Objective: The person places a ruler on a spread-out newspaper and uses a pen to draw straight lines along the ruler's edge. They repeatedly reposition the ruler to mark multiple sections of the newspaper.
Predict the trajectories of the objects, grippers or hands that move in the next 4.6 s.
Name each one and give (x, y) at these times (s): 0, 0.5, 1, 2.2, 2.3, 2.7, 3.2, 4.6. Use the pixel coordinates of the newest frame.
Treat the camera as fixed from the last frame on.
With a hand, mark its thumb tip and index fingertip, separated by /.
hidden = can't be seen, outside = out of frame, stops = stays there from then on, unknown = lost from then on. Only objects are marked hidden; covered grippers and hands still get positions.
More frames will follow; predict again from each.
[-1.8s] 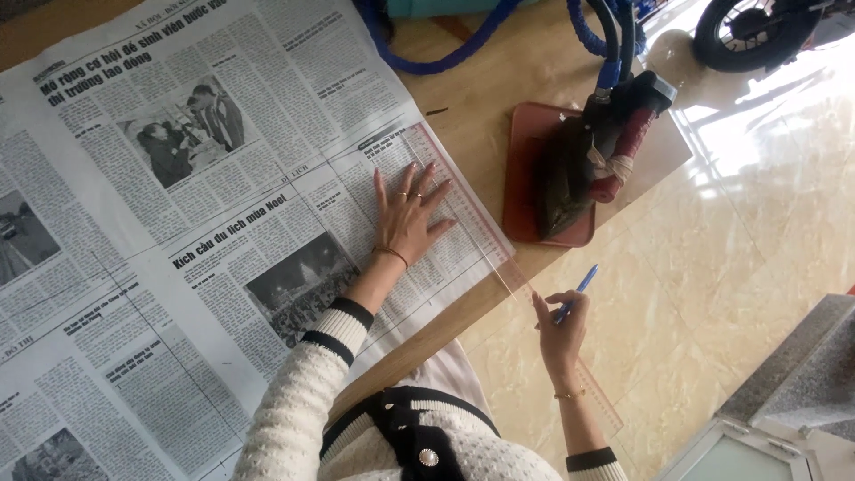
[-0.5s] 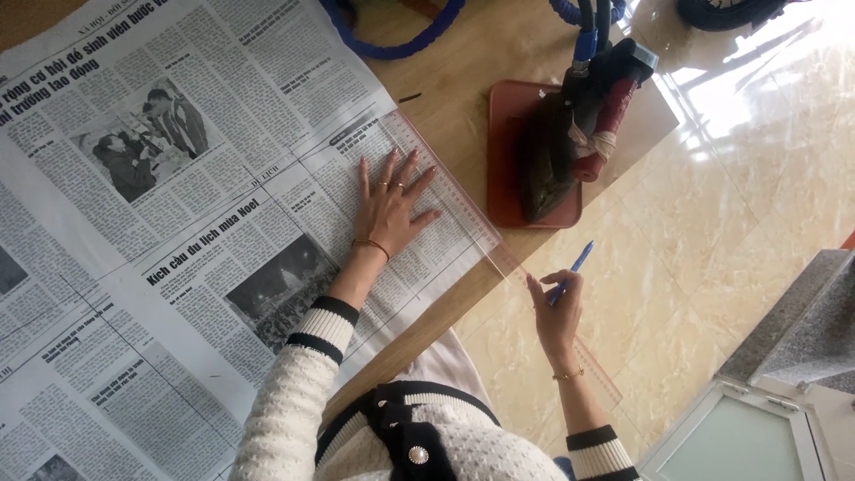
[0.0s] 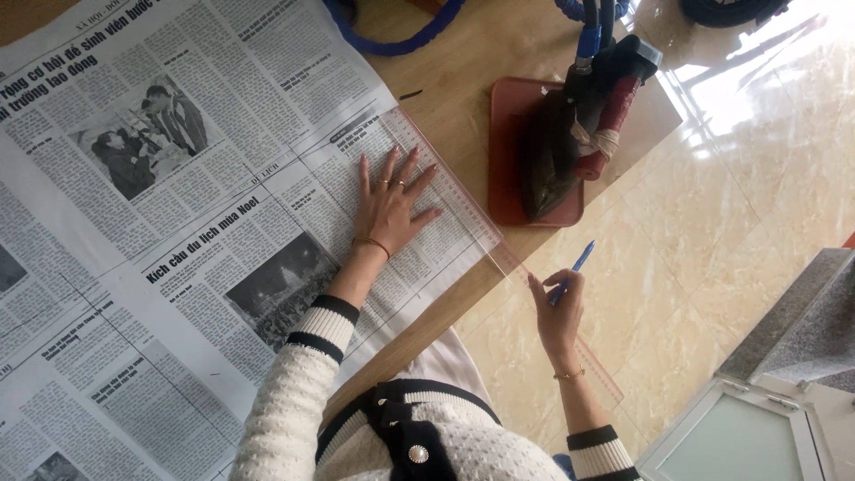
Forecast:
clear ruler with red markings: (502, 259) (502, 258) (497, 253) (507, 167) (504, 167) (489, 171) (467, 207) (368, 265)
blue ballpoint pen: (572, 273) (570, 273) (552, 280) (572, 278) (570, 277) (561, 277) (543, 271) (467, 279)
left hand: (440, 209)/(436, 165) (441, 209)/(437, 166) (447, 268)/(434, 223) (403, 333)/(384, 299) stops
right hand: (534, 278)/(555, 279) (534, 277)/(554, 279) (528, 284)/(541, 289) (551, 276)/(557, 288) (548, 276)/(555, 289) (538, 275)/(545, 287) (519, 271)/(528, 280) (442, 297)/(454, 301)

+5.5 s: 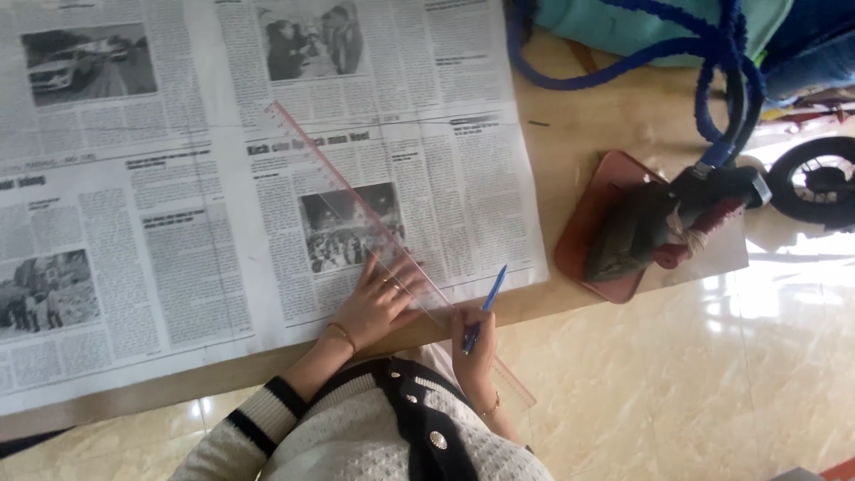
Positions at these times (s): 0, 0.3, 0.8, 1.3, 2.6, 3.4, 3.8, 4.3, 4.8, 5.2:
clear ruler with red markings: (398, 254) (387, 246) (258, 295) (199, 320) (170, 302) (136, 294) (259, 215) (401, 190) (435, 192) (448, 182)
blue ballpoint pen: (486, 307) (466, 311) (362, 322) (293, 334) (295, 336) (295, 341) (385, 318) (499, 276) (525, 279) (532, 281)
left hand: (426, 313)/(425, 285) (407, 315)/(406, 307) (283, 355)/(303, 336) (221, 345)/(243, 346) (188, 324)/(208, 326) (160, 320)/(177, 317) (294, 345)/(298, 325) (320, 316)/(339, 294) (391, 302)/(390, 264) (451, 260)/(440, 222)
right hand: (458, 316)/(468, 324) (441, 322)/(446, 329) (342, 341)/(348, 350) (273, 359)/(273, 358) (267, 360)/(276, 363) (253, 377)/(267, 348) (338, 336)/(357, 331) (452, 287)/(473, 294) (481, 287)/(497, 271) (486, 290)/(504, 282)

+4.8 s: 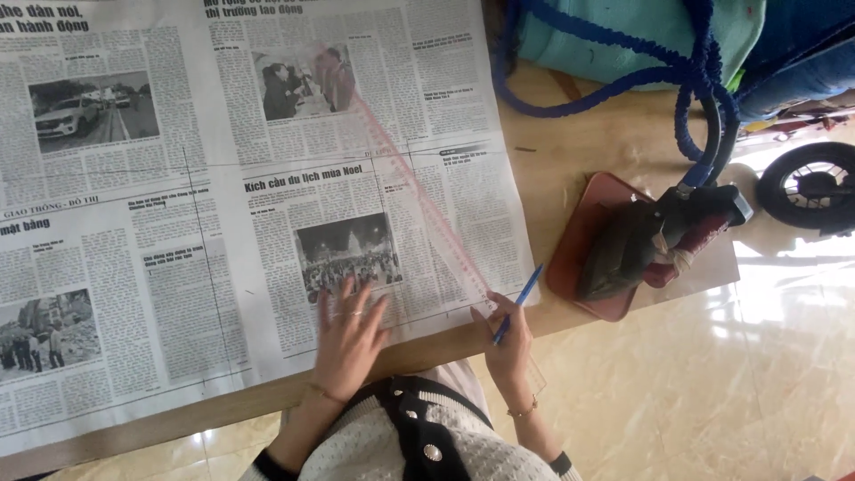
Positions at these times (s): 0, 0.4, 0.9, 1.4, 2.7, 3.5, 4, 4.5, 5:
clear ruler with red markings: (427, 220) (439, 211) (213, 207) (316, 300) (335, 320) (338, 320) (334, 322) (307, 261) (292, 193)
blue ballpoint pen: (518, 303) (525, 305) (526, 315) (556, 331) (569, 320) (553, 305) (554, 302) (564, 301) (562, 300)
left hand: (388, 329)/(386, 292) (444, 288)/(432, 251) (153, 154)/(191, 158) (394, 270)/(369, 281) (388, 310)/(361, 310) (389, 310)/(363, 310) (388, 310)/(363, 310) (379, 240)/(352, 245) (359, 179)/(335, 182)
right hand: (475, 312)/(491, 296) (481, 315)/(497, 307) (514, 328)/(510, 315) (553, 351)/(563, 316) (554, 297)/(557, 304) (535, 288)/(538, 295) (533, 288)/(536, 294) (545, 288)/(544, 294) (543, 285)/(543, 294)

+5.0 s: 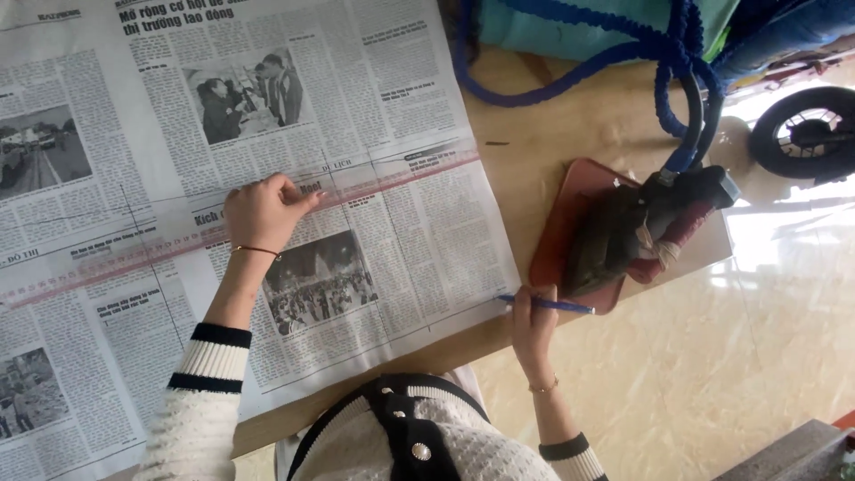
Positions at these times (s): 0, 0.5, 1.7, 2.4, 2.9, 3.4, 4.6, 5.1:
clear ruler with red markings: (247, 224) (239, 229) (260, 309) (241, 377) (156, 444) outside hidden hidden
blue ballpoint pen: (546, 303) (518, 276) (492, 295) (472, 280) (367, 304) (186, 341) (165, 333) (166, 354)
left hand: (320, 200)/(293, 205) (325, 198)/(294, 202) (327, 278)/(308, 274) (310, 330)/(286, 331) (225, 408)/(185, 399) outside outside (117, 381)/(54, 344)
right hand: (526, 289)/(526, 298) (493, 261)/(494, 270) (481, 266)/(467, 265) (464, 280)/(455, 264) (358, 302)/(352, 317) (203, 357)/(200, 333) (194, 349)/(178, 320) (191, 365)/(176, 341)

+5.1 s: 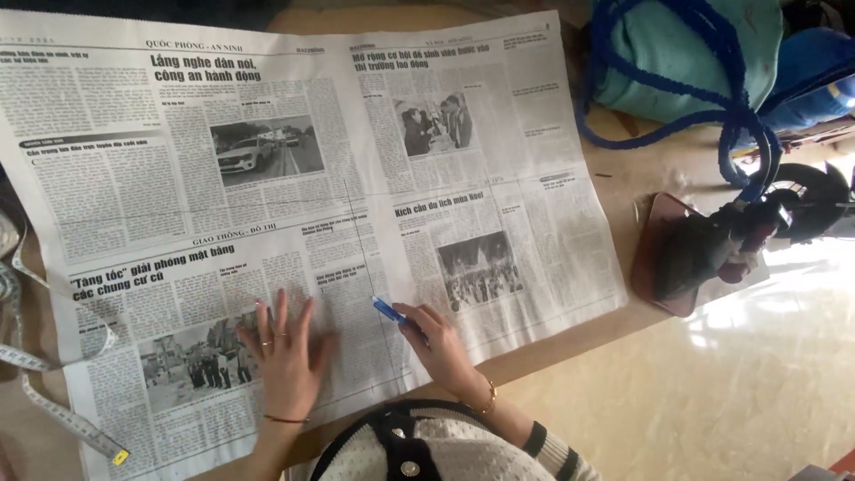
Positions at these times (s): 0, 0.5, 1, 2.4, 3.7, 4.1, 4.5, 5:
blue ballpoint pen: (394, 314) (502, 294) (631, 224) (634, 193) stops
spread-out newspaper sheet: (361, 214) (361, 214) (361, 214) (361, 214) (379, 213) (378, 210) (374, 212) (385, 207)
left hand: (332, 341)/(310, 298) (387, 366)/(369, 330) (480, 322)/(476, 289) (474, 278)/(448, 243) (559, 222)/(572, 199) (560, 195)/(566, 179) (551, 196)/(557, 180) (555, 205)/(559, 179)
right hand: (405, 327)/(395, 305) (510, 306)/(505, 291) (621, 231)/(632, 216) (588, 226)/(604, 217) (574, 254)/(577, 233) (577, 261)/(576, 248) (589, 269)/(584, 257) (602, 276)/(596, 266)

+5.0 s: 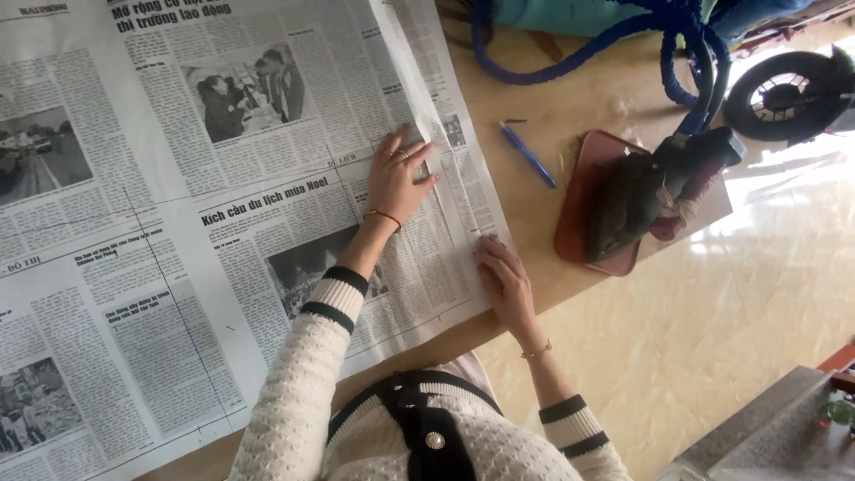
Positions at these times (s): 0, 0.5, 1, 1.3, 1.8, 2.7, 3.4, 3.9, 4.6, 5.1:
left hand: (435, 178)/(434, 145) (432, 175)/(427, 145) (442, 173)/(447, 157) (450, 185)/(452, 160) (455, 184)/(444, 139) (456, 222)/(442, 138) (431, 206)/(446, 136) (456, 221)/(443, 137) (461, 214)/(442, 135) (438, 184)/(436, 151)
right hand: (481, 268)/(475, 256) (477, 270)/(472, 260) (477, 271)/(471, 262) (477, 272)/(470, 262) (476, 272)/(470, 261) (509, 305)/(502, 294) (477, 182)/(460, 174) (513, 281)/(493, 274) (487, 301)/(481, 278) (513, 282)/(538, 251)

